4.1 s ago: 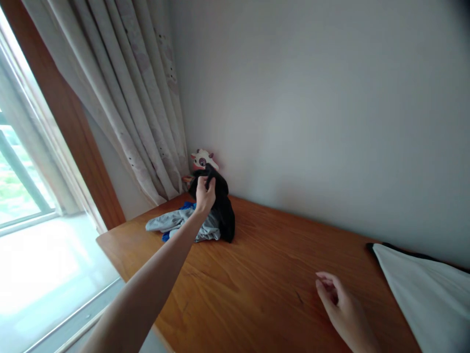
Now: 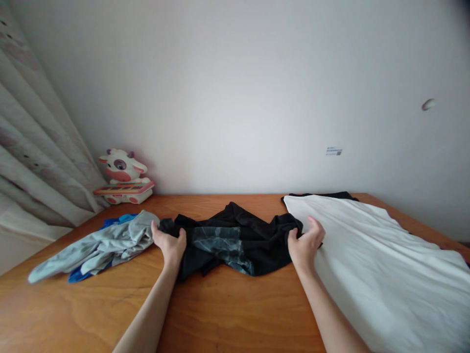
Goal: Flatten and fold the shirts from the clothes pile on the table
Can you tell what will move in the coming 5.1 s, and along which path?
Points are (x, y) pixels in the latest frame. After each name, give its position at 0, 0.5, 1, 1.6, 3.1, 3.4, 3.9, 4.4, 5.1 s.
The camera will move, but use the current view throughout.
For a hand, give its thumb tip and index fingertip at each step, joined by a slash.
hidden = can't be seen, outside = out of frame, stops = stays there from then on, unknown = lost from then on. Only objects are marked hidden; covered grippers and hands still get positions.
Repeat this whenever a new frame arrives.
black T-shirt with teal patterned band: (234, 243) (240, 243) (248, 230) (252, 225) (252, 227) (257, 226) (247, 230) (237, 239) (235, 239)
right hand: (295, 226)/(303, 218) (260, 239)/(261, 240) unknown

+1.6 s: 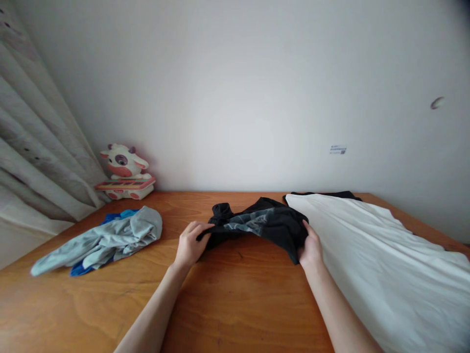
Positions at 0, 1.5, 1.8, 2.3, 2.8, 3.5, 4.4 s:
black T-shirt with teal patterned band: (254, 223) (254, 225) (259, 224) (248, 228) (239, 236) (237, 237) (237, 240)
left hand: (211, 233)/(212, 229) (212, 236)/(214, 231) (216, 232)/(220, 240) (215, 227)/(212, 234) (178, 217)/(184, 224) (195, 224)/(188, 216) (222, 234)/(221, 241)

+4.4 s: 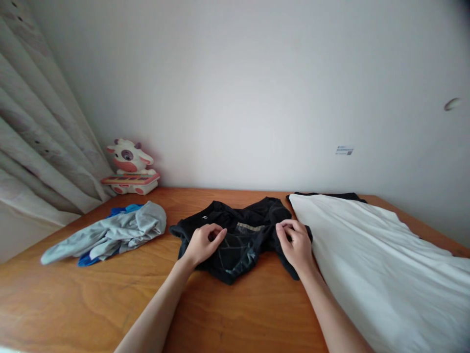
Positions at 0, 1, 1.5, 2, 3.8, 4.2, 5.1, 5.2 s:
black T-shirt with teal patterned band: (241, 237) (238, 252) (242, 252) (232, 255) (235, 250) (234, 258) (235, 257) (237, 253)
left hand: (226, 231)/(225, 238) (226, 241)/(230, 225) (240, 276)/(240, 245) (221, 239)/(228, 237) (204, 223)/(203, 220) (208, 229)/(210, 238) (196, 225)/(188, 227) (193, 222)/(184, 222)
right hand: (278, 226)/(278, 237) (265, 237)/(269, 234) (263, 241)/(269, 228) (256, 264)/(251, 256) (284, 221)/(277, 225) (278, 231)/(274, 225) (281, 231)/(285, 227) (291, 231)/(295, 229)

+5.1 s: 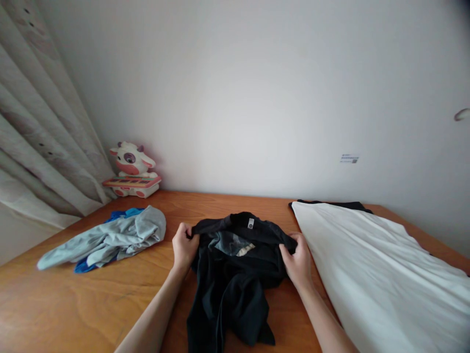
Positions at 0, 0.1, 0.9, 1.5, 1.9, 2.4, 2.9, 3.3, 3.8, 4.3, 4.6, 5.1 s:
black T-shirt with teal patterned band: (235, 270) (238, 265) (238, 280) (239, 256) (242, 255) (242, 255) (244, 257) (243, 259) (246, 258) (247, 262) (251, 267) (255, 266)
left hand: (196, 233)/(188, 236) (193, 230)/(183, 231) (177, 281)/(197, 270) (214, 218)/(216, 212) (225, 249)/(226, 242) (232, 260)/(230, 256) (229, 253)/(230, 254) (193, 228)/(192, 227) (202, 216)/(206, 220) (224, 232)/(229, 229) (231, 236)/(230, 228) (239, 226)/(232, 220)
right hand: (284, 243)/(288, 238) (294, 243)/(299, 241) (323, 302)/(309, 291) (284, 229)/(285, 221) (278, 253)/(280, 249) (280, 247)/(282, 235) (310, 215)/(304, 215) (302, 240)/(303, 236) (301, 242)/(299, 238) stops

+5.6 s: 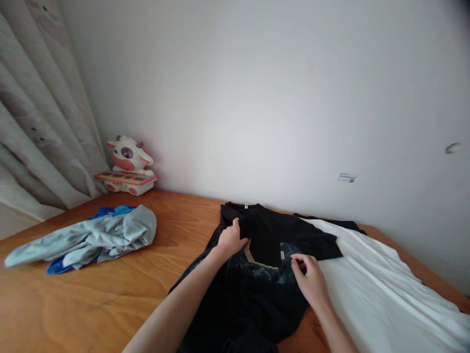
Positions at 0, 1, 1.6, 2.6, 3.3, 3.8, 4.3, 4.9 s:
black T-shirt with teal patterned band: (246, 277) (234, 272) (233, 280) (238, 306) (233, 294) (233, 282) stops
left hand: (246, 241)/(243, 228) (218, 238)/(211, 229) outside/(195, 338) (142, 325)/(134, 332) (270, 311)/(272, 290) (273, 299)/(271, 270) (273, 297)/(272, 271) (266, 282)/(266, 255)
right hand: (295, 259)/(292, 257) (286, 261)/(287, 263) (257, 303)/(256, 280) outside outside (321, 244)/(349, 253) (328, 250)/(325, 248) (286, 283)/(284, 266)

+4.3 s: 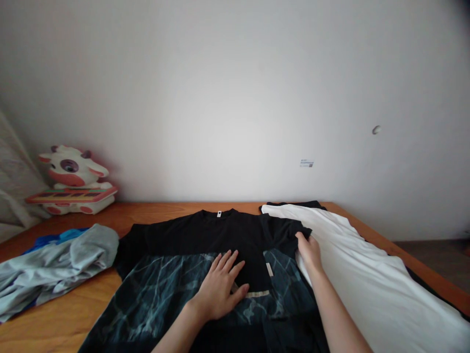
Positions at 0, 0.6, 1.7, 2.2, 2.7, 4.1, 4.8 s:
black T-shirt with teal patterned band: (213, 282) (207, 286) (208, 286) (208, 288) (209, 289) (208, 288) (204, 286)
left hand: (247, 288)/(247, 262) (241, 275)/(239, 249) (221, 246)/(225, 243) (225, 255)/(232, 243) (224, 247)/(230, 241) (242, 271)/(251, 253) (266, 294)/(267, 283)
right hand: (295, 231)/(294, 230) (260, 270)/(257, 256) (279, 265)/(262, 253) (264, 274)/(253, 255) (258, 264)/(251, 256) (278, 253)/(269, 245) (264, 245)/(258, 238)

